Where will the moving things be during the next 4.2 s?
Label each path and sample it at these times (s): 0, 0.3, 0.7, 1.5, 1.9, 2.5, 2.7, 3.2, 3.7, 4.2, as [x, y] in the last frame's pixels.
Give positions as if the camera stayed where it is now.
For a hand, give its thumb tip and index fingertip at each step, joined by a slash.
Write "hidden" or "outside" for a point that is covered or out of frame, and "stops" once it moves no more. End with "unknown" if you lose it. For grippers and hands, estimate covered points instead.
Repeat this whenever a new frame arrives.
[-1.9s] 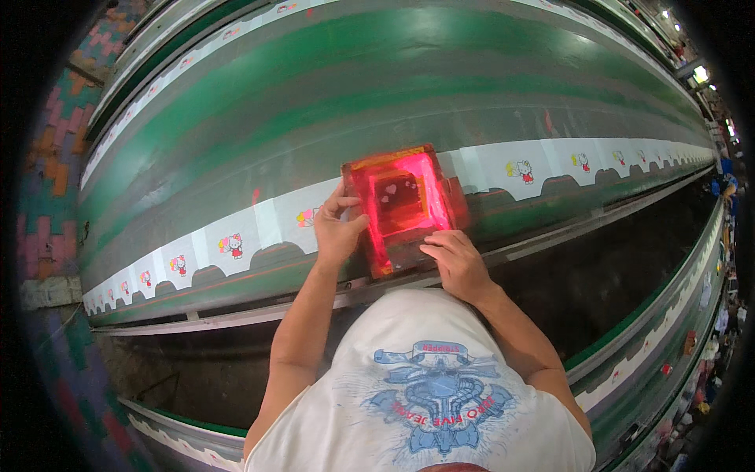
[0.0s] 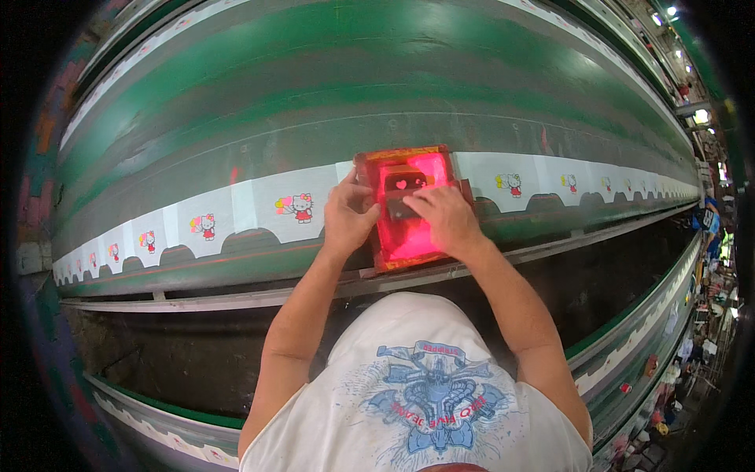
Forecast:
small red screen-printing frame: [408, 208] [409, 204] [426, 198] [503, 194] [505, 192] [498, 194] [498, 194] [495, 194] [523, 192] [564, 189]
small dark squeegee: [405, 208] [409, 238] [429, 236] [514, 226] [518, 223] [504, 176] [503, 166] [508, 226] [527, 221] [571, 218]
left hand: [374, 205]/[365, 190] [375, 208]/[367, 186] [382, 203]/[381, 180] [465, 198]/[461, 175] [464, 200]/[462, 175] [470, 188]/[464, 174] [470, 186]/[463, 172] [470, 188]/[461, 168] [490, 184]/[489, 177] [537, 185]/[535, 178]
right hand: [427, 210]/[411, 194] [431, 249]/[413, 233] [450, 249]/[445, 236] [530, 237]/[527, 226] [531, 233]/[528, 222] [520, 177]/[509, 167] [519, 172]/[507, 159] [523, 233]/[512, 220] [537, 229]/[538, 216] [580, 224]/[579, 215]

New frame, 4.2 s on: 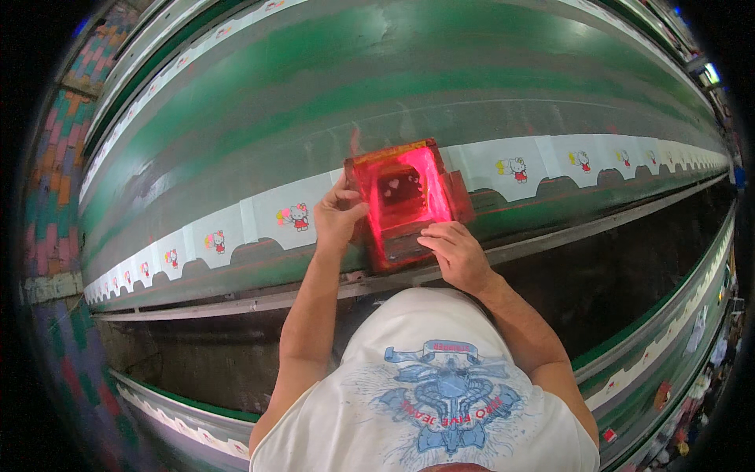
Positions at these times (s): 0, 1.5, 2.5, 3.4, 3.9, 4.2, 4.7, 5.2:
small red screen-printing frame: [402, 204] [410, 206] [458, 190] [509, 183] [505, 186] [507, 186] [504, 186] [547, 174]
small dark squeegee: [407, 244] [400, 187] [468, 226] [519, 213] [512, 183] [506, 158] [516, 218] [557, 209]
left hand: [366, 206]/[356, 199] [372, 201]/[365, 197] [420, 190]/[414, 183] [471, 183]/[462, 176] [471, 183]/[465, 177] [477, 181]/[469, 176] [474, 183]/[467, 178] [513, 173]/[509, 165]
right hand: [435, 250]/[422, 238] [420, 194]/[401, 180] [493, 231]/[484, 219] [540, 221]/[531, 208] [532, 184]/[517, 175] [523, 161]/[508, 150] [532, 226]/[516, 211] [572, 217]/[567, 203]

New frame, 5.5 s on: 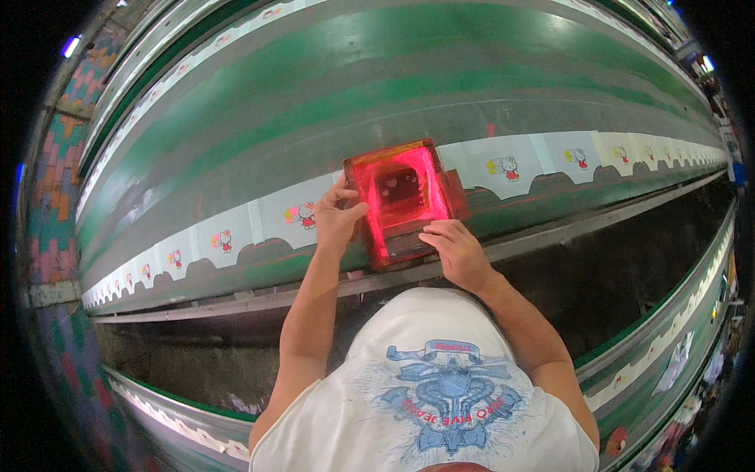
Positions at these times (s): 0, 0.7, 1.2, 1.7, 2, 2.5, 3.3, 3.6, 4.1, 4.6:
small red screen-printing frame: [400, 204] [402, 203] [406, 206] [408, 205] [407, 206] [404, 200] [501, 182] stops
small dark squeegee: [407, 242] [407, 238] [413, 236] [400, 181] [404, 226] [409, 235] [512, 214] [511, 210] [508, 215] [495, 152]
left hand: [364, 204]/[355, 196] [366, 207]/[356, 199] [372, 207]/[363, 199] [374, 203]/[366, 198] [373, 204]/[364, 198] [369, 202]/[361, 194] [462, 185]/[453, 175] stops
right hand: [439, 247]/[424, 236] [439, 243]/[420, 230] [433, 236]/[419, 227] [422, 182]/[403, 169] [425, 233]/[405, 218] [435, 240]/[425, 226] [535, 221]/[528, 209] [536, 216]/[529, 204] [523, 218]/[513, 207] [513, 155]/[499, 143]

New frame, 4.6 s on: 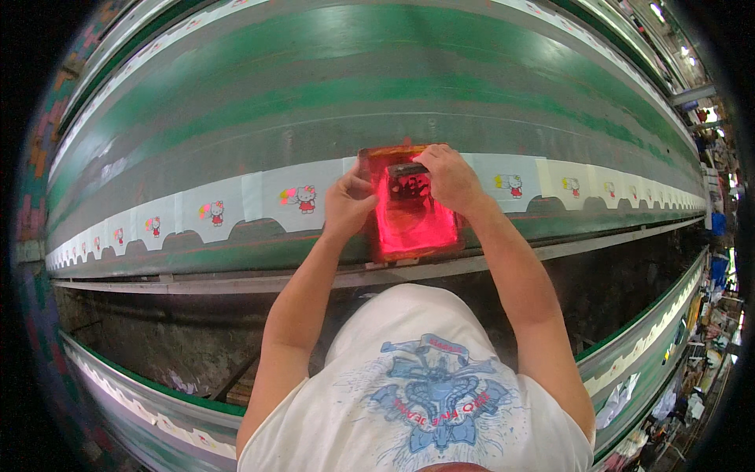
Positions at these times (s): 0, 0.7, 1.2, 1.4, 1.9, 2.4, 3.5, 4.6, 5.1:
small red screen-printing frame: [409, 203] [408, 203] [447, 196] [487, 196] [503, 196] [499, 199] [498, 197] [563, 196] [568, 196]
small dark squeegee: [409, 169] [409, 237] [452, 233] [492, 230] [511, 227] [505, 229] [505, 233] [572, 225] [573, 221]
left hand: [375, 196]/[369, 190] [375, 197]/[367, 189] [410, 196]/[404, 185] [454, 192]/[448, 183] [466, 195]/[461, 185] [471, 193]/[466, 186] [472, 192]/[465, 185] [535, 191]/[532, 181] [543, 192]/[540, 183]
right hand: [430, 173]/[416, 160] [427, 248]/[412, 231] [471, 241]/[466, 227] [513, 239]/[508, 225] [530, 238]/[526, 224] [523, 232]/[511, 221] [519, 241]/[509, 227] [582, 234]/[581, 224] [582, 230]/[580, 217]

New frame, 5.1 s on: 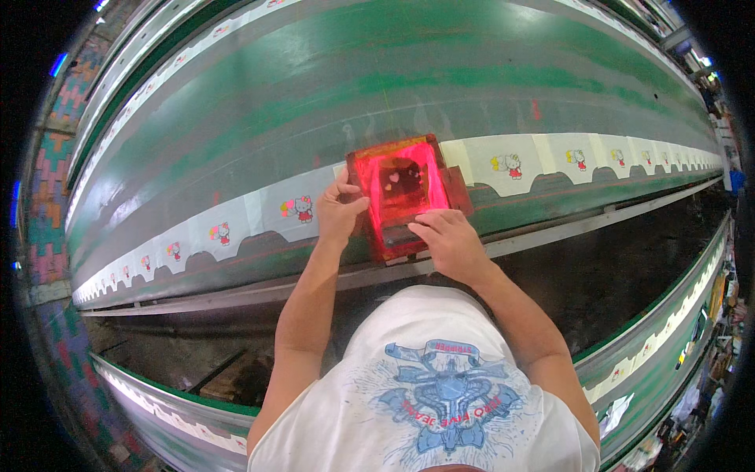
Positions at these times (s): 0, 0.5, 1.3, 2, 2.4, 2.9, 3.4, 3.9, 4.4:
small red screen-printing frame: [402, 198] [411, 199] [406, 201] [487, 186] [502, 180] [498, 182] [501, 183] [499, 182] [515, 175]
small dark squeegee: [403, 232] [412, 202] [410, 231] [498, 221] [513, 216] [511, 212] [501, 149] [509, 210] [525, 210]
left hand: [369, 201]/[358, 191] [373, 199]/[364, 192] [375, 200]/[366, 194] [453, 186]/[444, 175] [465, 182]/[457, 172] [467, 184]/[460, 173] [470, 179]/[462, 171] [470, 179]/[461, 174] [478, 175]/[472, 164]
right hand: [431, 241]/[413, 225] [436, 200]/[421, 194] [429, 240]/[411, 222] [521, 227]/[513, 215] [535, 225]/[530, 212] [527, 219]/[515, 206] [520, 154]/[504, 141] [524, 217]/[509, 201] [543, 217]/[538, 204]

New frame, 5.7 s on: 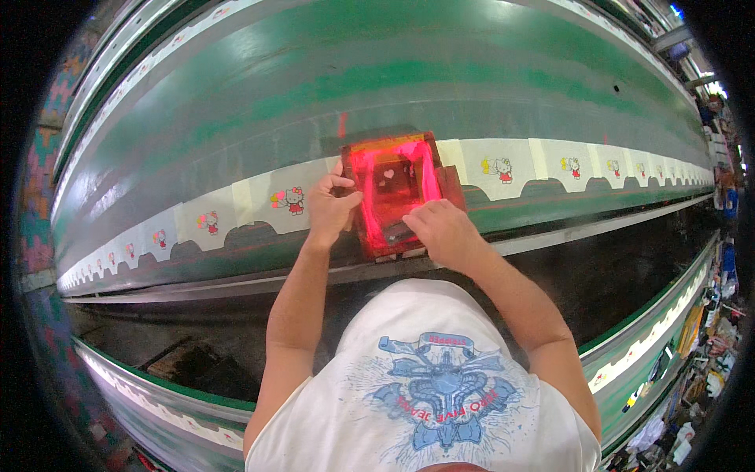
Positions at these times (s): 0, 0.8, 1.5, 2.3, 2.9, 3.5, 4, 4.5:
small red screen-printing frame: [395, 196] [398, 196] [407, 189] [492, 183] [488, 184] [494, 185] [490, 183] [506, 181]
small dark squeegee: [400, 230] [397, 217] [414, 231] [502, 218] [499, 204] [491, 165] [499, 215] [513, 215]
left hand: [360, 196]/[351, 186] [364, 194]/[354, 189] [372, 191]/[364, 181] [449, 180]/[443, 170] [456, 181]/[449, 170] [464, 177]/[455, 161] [463, 178]/[456, 157] [471, 179]/[468, 158]
right hand: [422, 234]/[410, 220] [417, 225]/[398, 208] [437, 242]/[429, 226] [522, 229]/[517, 215] [519, 205]/[506, 192] [509, 173]/[494, 156] [515, 223]/[501, 206] [529, 224]/[526, 208]

